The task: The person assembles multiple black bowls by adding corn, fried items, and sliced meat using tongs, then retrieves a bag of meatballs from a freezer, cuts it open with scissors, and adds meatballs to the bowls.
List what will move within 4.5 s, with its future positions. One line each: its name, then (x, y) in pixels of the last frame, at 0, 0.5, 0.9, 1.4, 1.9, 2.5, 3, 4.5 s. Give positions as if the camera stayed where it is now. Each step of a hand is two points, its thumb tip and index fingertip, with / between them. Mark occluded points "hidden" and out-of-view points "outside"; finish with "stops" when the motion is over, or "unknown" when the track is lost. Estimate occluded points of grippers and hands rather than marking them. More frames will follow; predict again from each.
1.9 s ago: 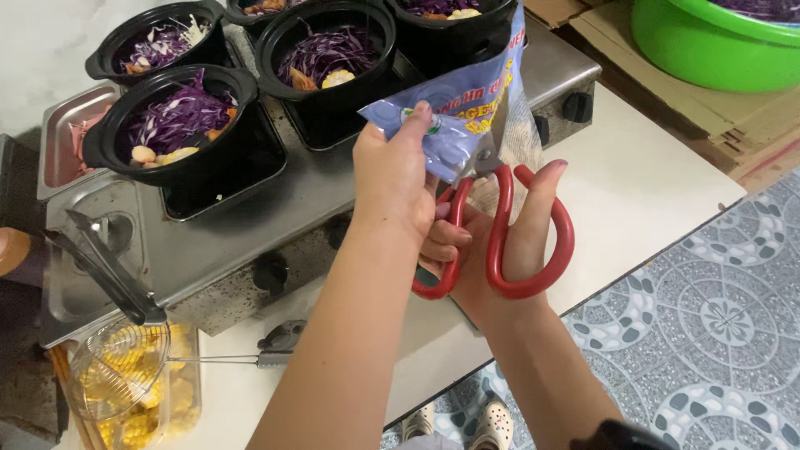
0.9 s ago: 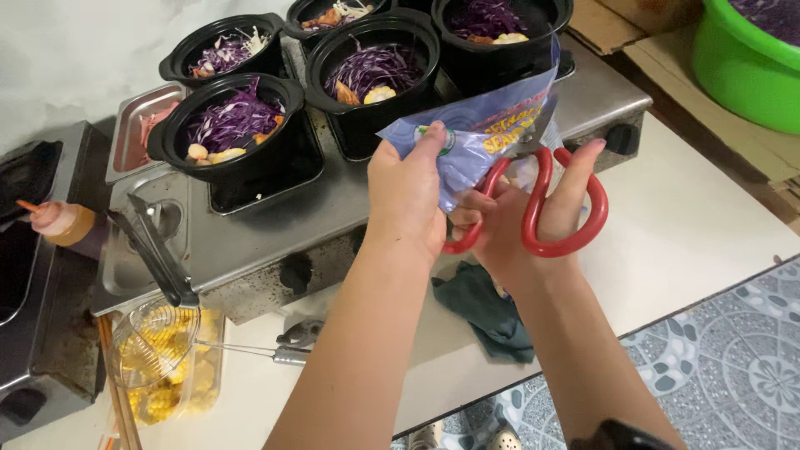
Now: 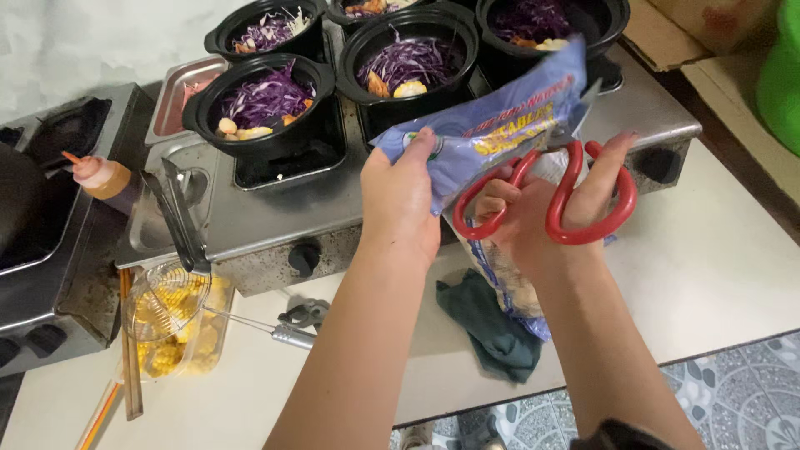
red-handled scissors: (550, 169) (554, 171) (605, 187) (659, 293) (673, 263) (630, 209) stops
clear plastic bag of meatballs: (506, 262) (510, 232) (510, 232) (510, 232) (510, 232) (518, 244) (537, 229) (558, 207)
blue printed top strip of the bag: (485, 127) (462, 117) (378, 197) (431, 286) (426, 294) stops
left hand: (429, 132)/(430, 128) (395, 131)/(398, 127) (342, 209)/(346, 210) (439, 301)/(435, 311) (494, 310)/(458, 329) (451, 241)/(456, 245) (522, 214)/(487, 217) (469, 114)/(475, 128)
right hand: (644, 145)/(515, 170) (648, 141)/(545, 161) (677, 166)/(582, 173) (651, 308)/(678, 296) (688, 293)/(703, 265) (540, 137)/(535, 136) (535, 227)/(505, 198) (510, 139)/(502, 143)

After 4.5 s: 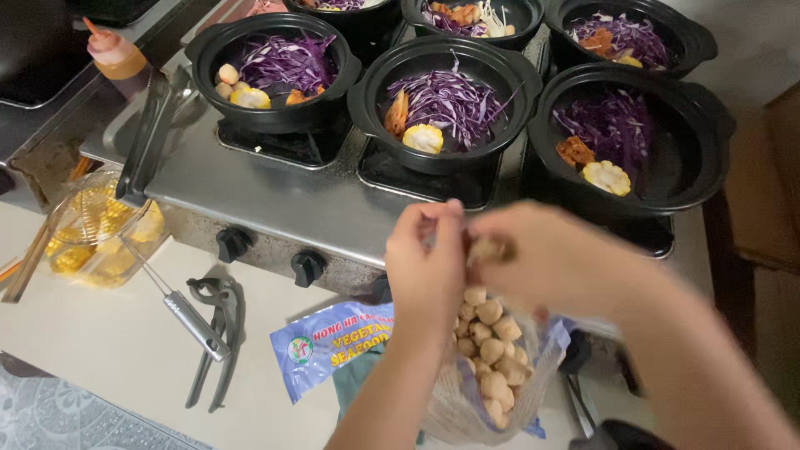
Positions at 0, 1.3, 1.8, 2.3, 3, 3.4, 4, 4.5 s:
clear plastic bag of meatballs: (494, 356) (494, 373) (495, 361) (499, 354) (497, 360) (489, 362) (479, 353) (497, 361)
handful of beige meatballs: (490, 250) (456, 131) stops
left hand: (448, 208)/(453, 223) (528, 247)/(514, 255) (488, 238)/(489, 241) (484, 238)/(485, 240) (485, 243)/(484, 246) (488, 240)/(485, 241) (467, 259)/(458, 259) (491, 278)/(479, 278)
right hand: (470, 266)/(465, 261) (651, 137)/(636, 150) (502, 188)/(504, 172) (497, 197)/(504, 195) (507, 185)/(514, 176) (503, 194)/(502, 183) (511, 217)/(513, 200) (514, 230)/(513, 210)

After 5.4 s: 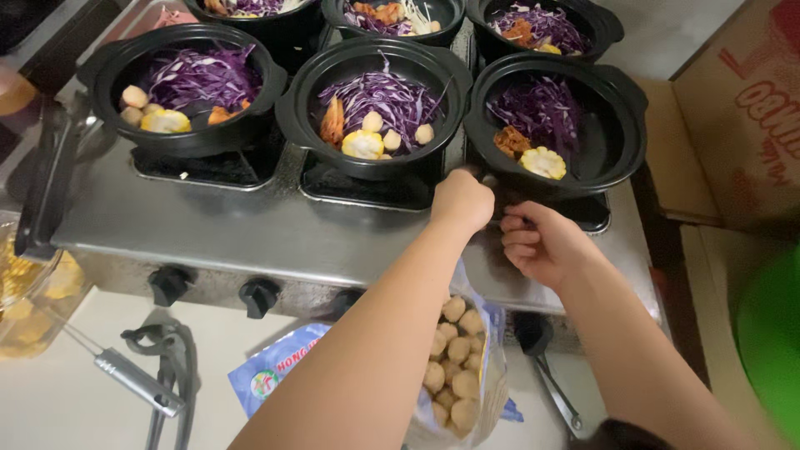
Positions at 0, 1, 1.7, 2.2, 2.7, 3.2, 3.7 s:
clear plastic bag of meatballs: (460, 360) (460, 360) (460, 360) (445, 390) (463, 383) (438, 379) (422, 376)
left hand: (489, 178)/(481, 183) (496, 178)/(485, 192) (470, 190)/(451, 183) (421, 316)/(419, 297) (422, 346)/(423, 336) (400, 335)/(406, 322) (385, 333)/(385, 312)
right hand: (505, 205)/(515, 212) (507, 201)/(514, 217) (522, 218)/(512, 221) (434, 302)/(439, 310) (423, 374)/(420, 342) (405, 368)/(393, 328) (415, 333)/(404, 317)

